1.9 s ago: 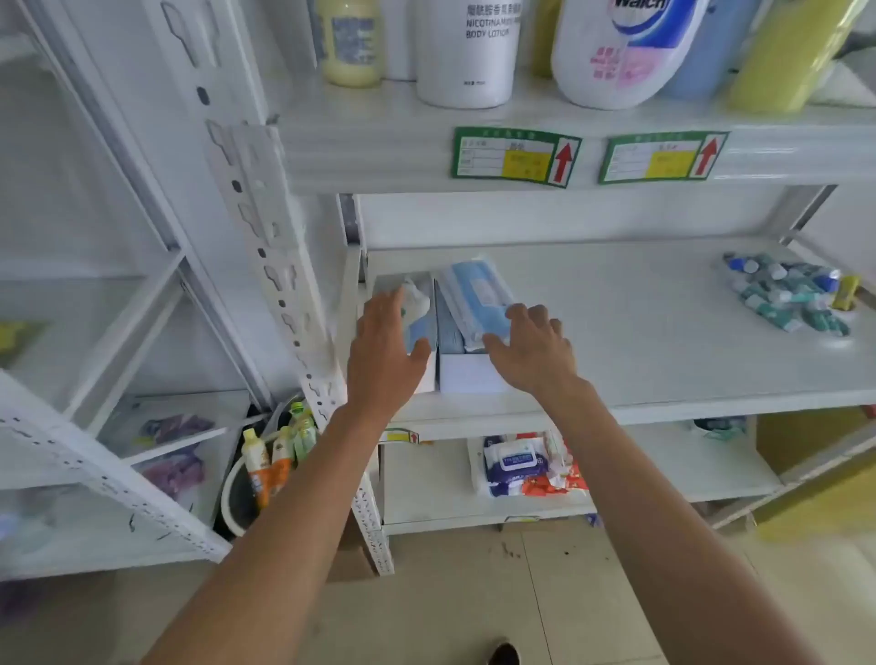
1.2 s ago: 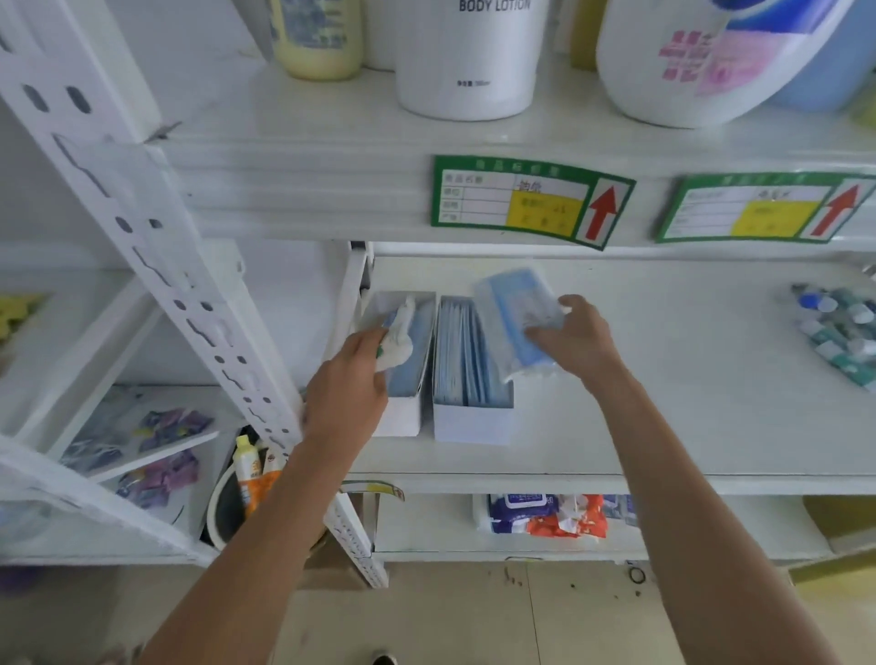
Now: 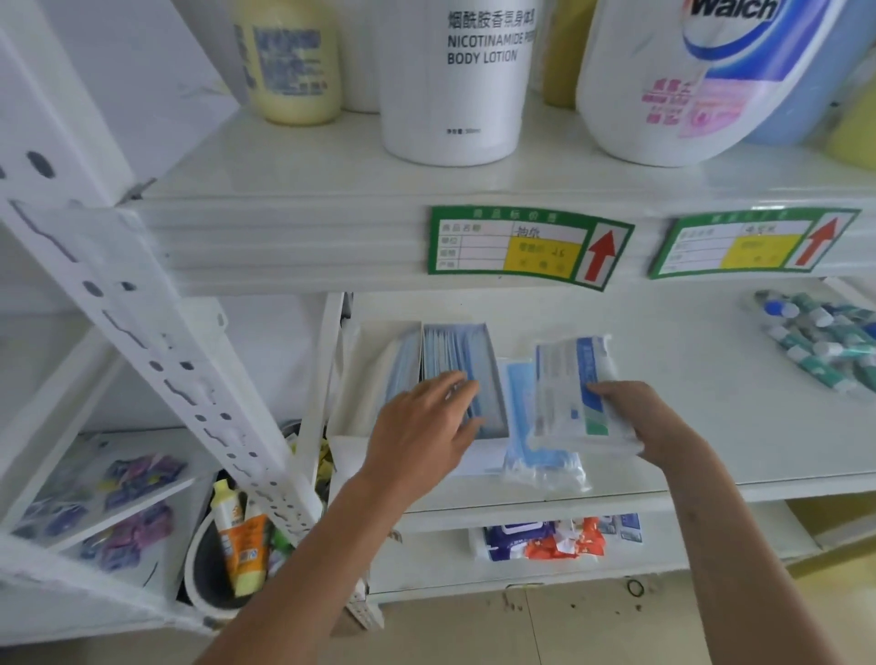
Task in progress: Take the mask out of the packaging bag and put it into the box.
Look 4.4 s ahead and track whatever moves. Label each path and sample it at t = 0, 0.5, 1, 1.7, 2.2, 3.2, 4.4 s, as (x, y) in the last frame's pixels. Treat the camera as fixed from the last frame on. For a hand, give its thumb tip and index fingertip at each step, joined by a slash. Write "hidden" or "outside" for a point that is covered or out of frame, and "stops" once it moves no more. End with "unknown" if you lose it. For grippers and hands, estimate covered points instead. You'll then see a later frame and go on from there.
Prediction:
white mask bag with blue stripe: (579, 395) (538, 414) (552, 407) stops
bunch of wrapped white masks: (372, 384) (372, 384) (372, 384) (372, 384) (359, 358) (351, 364) (441, 355)
left hand: (472, 420)/(469, 387) (393, 407)/(395, 389) (374, 403)/(375, 405) (369, 417)/(369, 389) (379, 412)/(359, 426) (350, 402)/(351, 374) (432, 365)/(422, 330)
right hand: (588, 392)/(583, 399) (559, 415)/(562, 413) (404, 400)/(392, 376) (396, 422)/(394, 409) (398, 422)/(399, 414) (401, 425)/(399, 417) (486, 413)/(479, 393)

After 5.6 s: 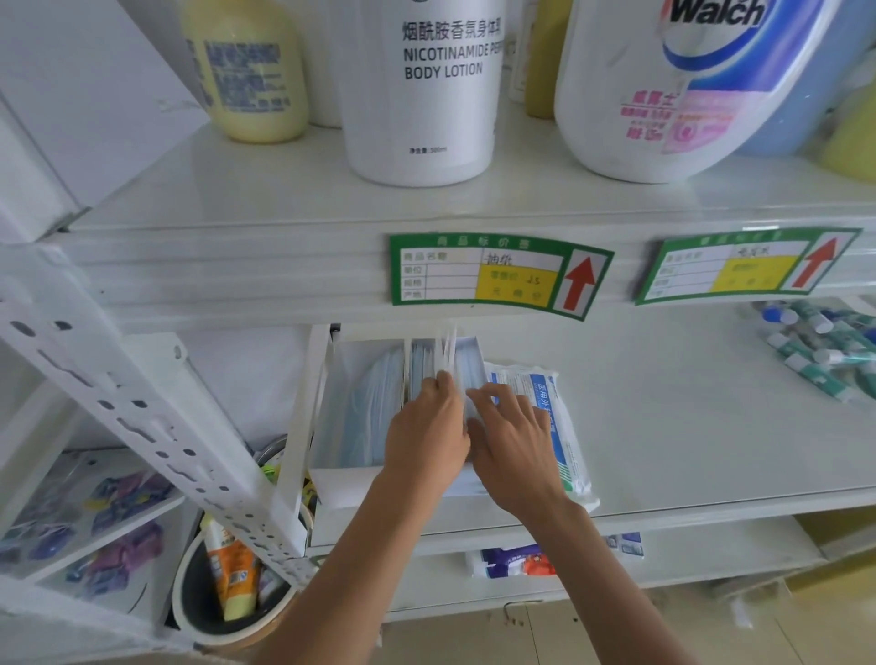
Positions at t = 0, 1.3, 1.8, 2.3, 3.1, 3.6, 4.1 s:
bunch of wrapped white masks: (446, 359) (425, 368) (415, 366) (416, 367) (416, 367) (413, 373) (420, 359)
bunch of wrapped blue masks: (468, 367) (468, 367) (467, 385) (467, 381) (471, 387) (473, 393) (467, 387)
left hand: (452, 407)/(444, 374) (434, 426)/(445, 406) (425, 426)/(423, 439) (449, 424)/(454, 402) (439, 420)/(438, 411) (413, 423)/(424, 392) (430, 410)/(437, 385)
right hand: (481, 423)/(472, 407) (480, 430)/(471, 420) (499, 434)/(482, 419) (457, 420)/(470, 441) (467, 435)/(463, 432) (489, 426)/(471, 415) (474, 433)/(465, 407)

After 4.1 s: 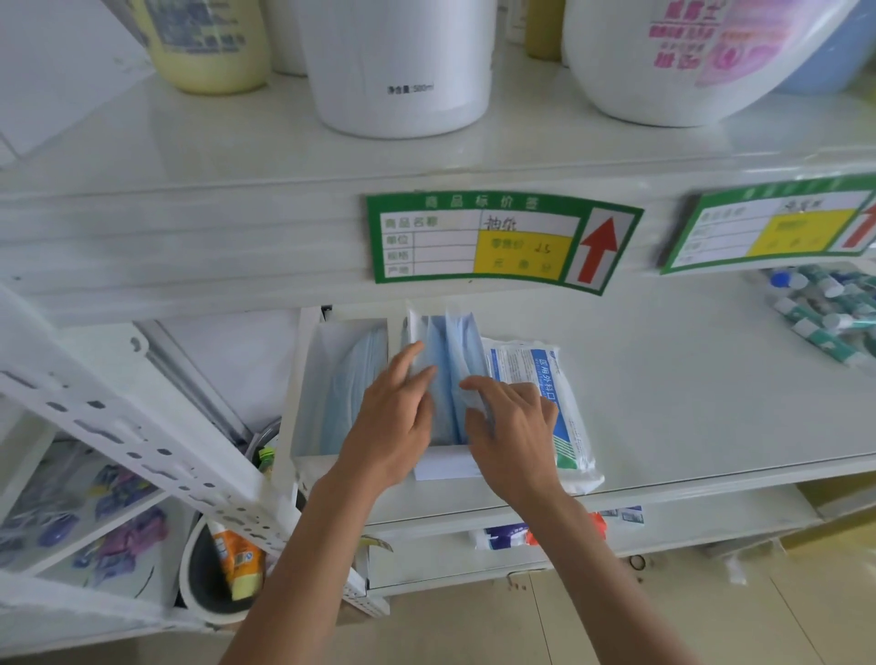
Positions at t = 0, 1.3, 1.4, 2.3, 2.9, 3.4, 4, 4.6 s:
bunch of wrapped white masks: (415, 339) (420, 378) (418, 378) (413, 354) (413, 354) (419, 377) stops
left hand: (428, 392)/(434, 365) (385, 382)/(390, 349) (382, 384)/(387, 350) (471, 405)/(463, 347) (423, 419)/(442, 406) (404, 405)/(407, 354) (384, 386)/(369, 357) (477, 438)/(486, 383)
right hand: (475, 413)/(464, 387) (472, 419)/(466, 391) (475, 417)/(468, 390) (466, 388)/(469, 421) (488, 389)/(486, 401) (495, 390)/(495, 411) (476, 385)/(496, 414) (502, 395)/(514, 407)

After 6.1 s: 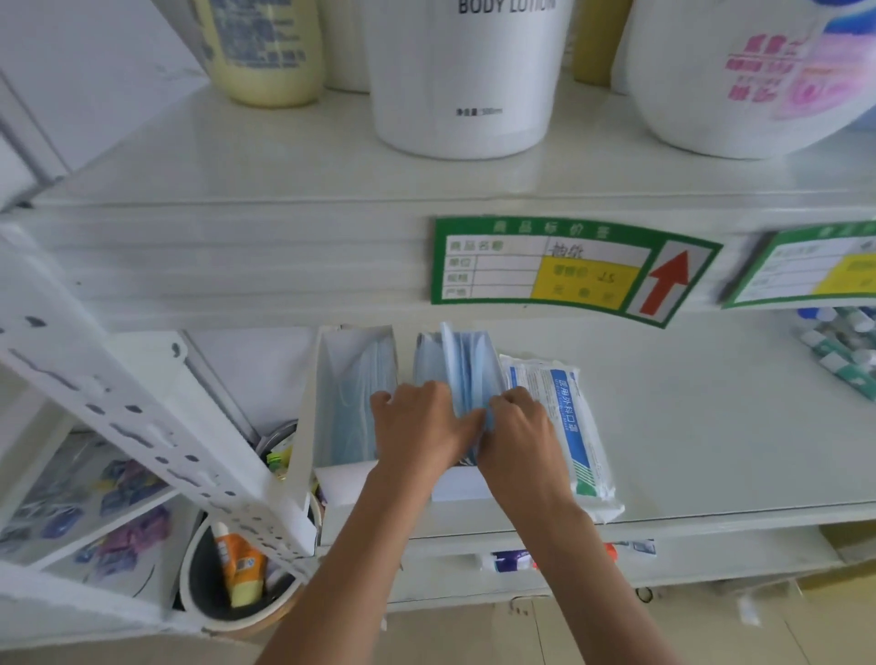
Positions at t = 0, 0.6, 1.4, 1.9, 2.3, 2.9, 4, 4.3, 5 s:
bunch of wrapped blue masks: (461, 373) (451, 370) (446, 387) (449, 387) (359, 393) (369, 361) (356, 374) (361, 371) (352, 369)
left hand: (486, 398)/(444, 417) (449, 400)/(437, 416) (440, 403)/(424, 358) (437, 376)/(436, 363) (324, 389)/(303, 343) (398, 383)/(372, 346) (342, 414)/(317, 358) (367, 425)/(356, 416) (334, 423)/(324, 368)
right hand: (497, 433)/(496, 434) (492, 435)/(479, 425) (497, 422)/(492, 397) (484, 424)/(477, 414) (504, 419)/(484, 414) (393, 395)/(363, 405) (388, 457)/(383, 455) (392, 449)/(371, 430) (385, 448)/(380, 364)

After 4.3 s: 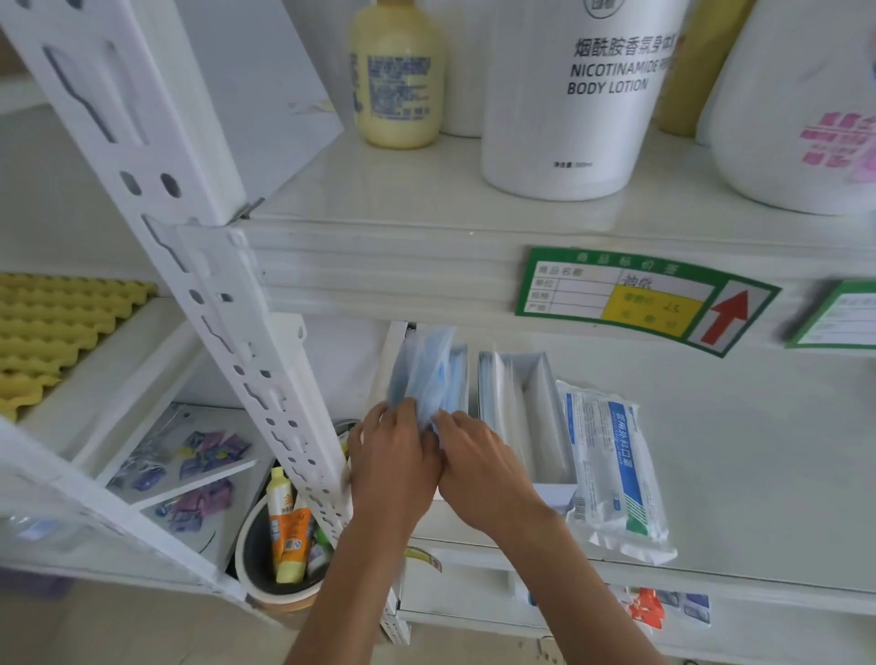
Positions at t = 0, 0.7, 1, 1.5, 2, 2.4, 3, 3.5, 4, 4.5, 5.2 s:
left hand: (428, 425)/(417, 416) (398, 419)/(395, 368) (436, 432)/(412, 361) (430, 428)/(412, 389) (418, 435)/(425, 418) (416, 441)/(419, 389) (395, 401)/(400, 372) (408, 423)/(406, 379) (432, 441)/(436, 400) (406, 444)/(410, 410) (410, 447)/(412, 413)
right hand: (448, 450)/(430, 431) (441, 449)/(445, 371) (440, 433)/(440, 372) (435, 416)/(452, 366) (425, 399)/(435, 371) (413, 420)/(438, 375) (421, 448)/(425, 463) (447, 470)/(446, 460) (457, 461)/(446, 409) (414, 427)/(445, 397) (459, 422)/(453, 404)

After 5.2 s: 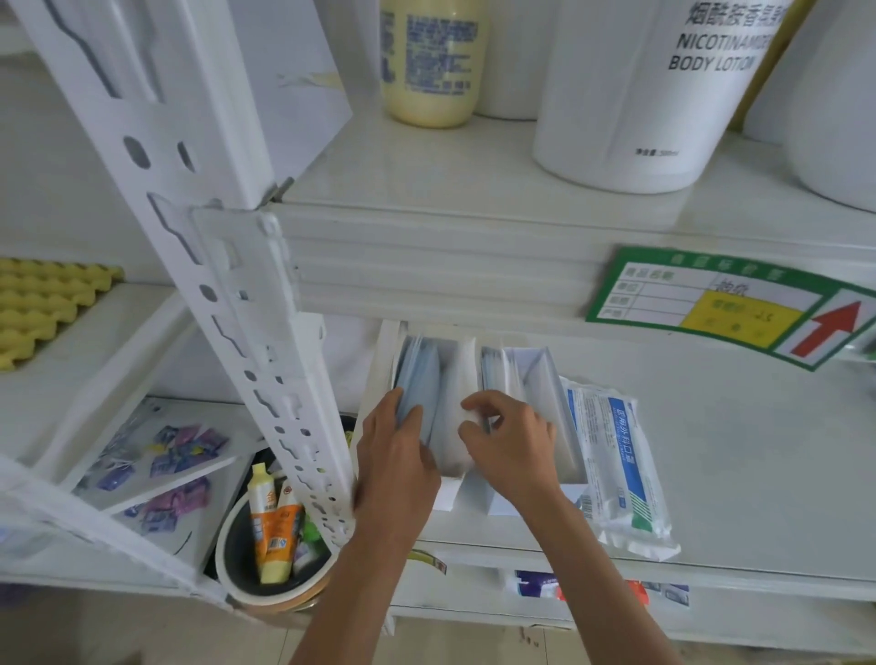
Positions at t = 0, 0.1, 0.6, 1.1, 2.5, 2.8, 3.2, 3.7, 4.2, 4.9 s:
bunch of wrapped blue masks: (418, 383) (419, 383) (438, 383) stops
wrapped white mask: (458, 398) (459, 398) (616, 396) (566, 401) (532, 389) (534, 386) (545, 392) (536, 377) stops
left hand: (413, 447)/(413, 412) (421, 446)/(418, 413) (441, 432)/(431, 412) (435, 448)/(425, 413) (437, 449)/(424, 414) (435, 450)/(424, 414) (435, 452)/(424, 415) (456, 436)/(453, 409) (507, 445)/(509, 427) (507, 438)/(502, 442)
right hand: (467, 422)/(460, 403) (457, 423)/(459, 406) (633, 409)/(643, 387) (586, 430)/(583, 400) (534, 438)/(544, 386) (523, 419)/(551, 350) (561, 414)/(548, 403) (505, 432)/(494, 402) (543, 445)/(520, 399) (533, 436)/(510, 429)

